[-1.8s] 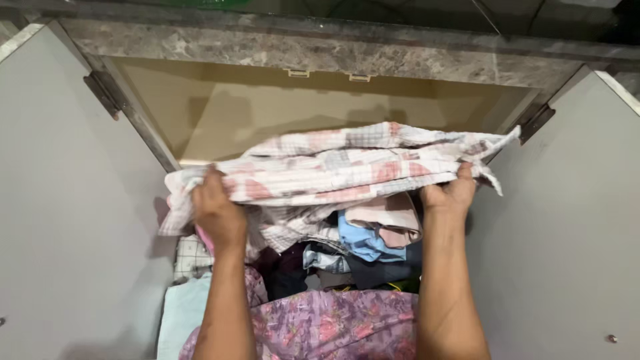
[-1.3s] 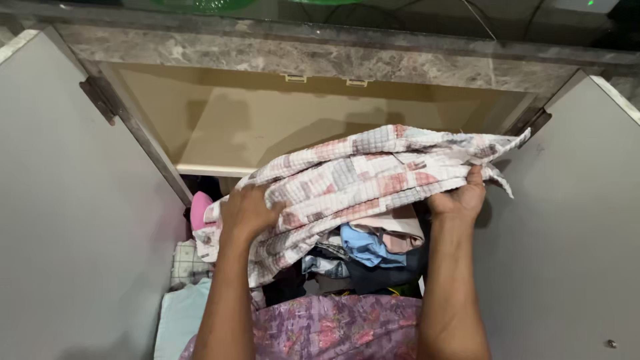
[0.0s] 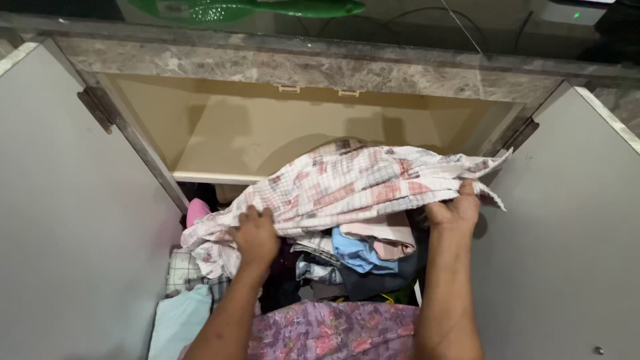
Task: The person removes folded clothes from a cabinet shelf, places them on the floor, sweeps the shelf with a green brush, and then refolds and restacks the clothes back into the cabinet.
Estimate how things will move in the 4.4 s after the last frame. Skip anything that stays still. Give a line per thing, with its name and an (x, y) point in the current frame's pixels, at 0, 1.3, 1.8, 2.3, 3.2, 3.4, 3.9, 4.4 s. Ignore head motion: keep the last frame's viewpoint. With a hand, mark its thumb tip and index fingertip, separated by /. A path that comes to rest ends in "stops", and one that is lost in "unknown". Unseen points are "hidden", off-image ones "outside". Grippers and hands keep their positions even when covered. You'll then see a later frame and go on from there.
white cloth with pink and grey patchwork print: (340, 188) (314, 135) (316, 140) (315, 145) (308, 133) stops
folded pink and white checked garment: (385, 230) (385, 230) (385, 230) (385, 230) (369, 205) (373, 213) (350, 194) (334, 219)
left hand: (270, 232)/(268, 214) (220, 153)/(216, 132) (268, 154)/(268, 134) (267, 169)/(267, 159) (335, 206)/(339, 200) (340, 203)/(344, 194) (327, 191)/(328, 183) (270, 191)/(310, 184)
right hand: (468, 178)/(455, 162) (424, 156)/(414, 162) (384, 179)/(383, 157) (386, 178)/(393, 176) (397, 201)/(408, 199) (394, 200)/(406, 202) (368, 189)/(363, 166) (360, 195)/(362, 174)

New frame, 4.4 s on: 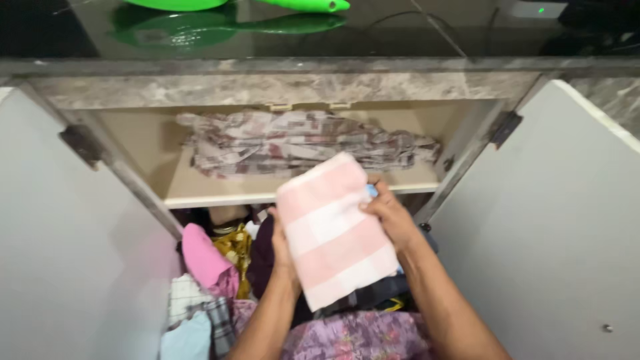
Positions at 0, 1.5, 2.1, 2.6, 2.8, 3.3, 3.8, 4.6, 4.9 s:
folded pink and white checked garment: (333, 230) (401, 218) (427, 217) (431, 219) (424, 216) (355, 226) (361, 223) (385, 195) (364, 184)
left hand: (269, 211)/(308, 199) (353, 191)/(376, 174) (417, 221)/(421, 212) (437, 217)/(423, 203) (435, 220)/(420, 200) (343, 226)/(315, 205) (347, 229)/(324, 203) (410, 211)/(397, 186) (337, 203)/(333, 184)
right hand: (360, 208)/(360, 185) (439, 201)/(417, 197) (472, 197)/(447, 196) (468, 196)/(448, 191) (476, 189)/(449, 191) (421, 221)/(407, 208) (408, 220)/(398, 213) (420, 212)/(393, 208) (451, 206)/(415, 199)

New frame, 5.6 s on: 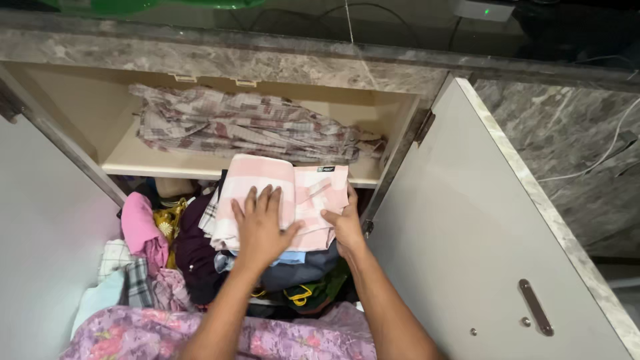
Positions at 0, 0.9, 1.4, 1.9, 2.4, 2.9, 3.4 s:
left hand: (301, 224)/(278, 188) (269, 200)/(249, 178) (226, 197)/(226, 191) (209, 180)/(223, 181) (264, 204)/(257, 172) (275, 208)/(290, 192) (245, 191)/(245, 173)
right hand: (321, 214)/(343, 182) (323, 224)/(320, 182) (325, 224)/(322, 186) (327, 221)/(326, 181) (331, 222)/(330, 184) (335, 219)/(333, 182) (327, 204)/(333, 182)

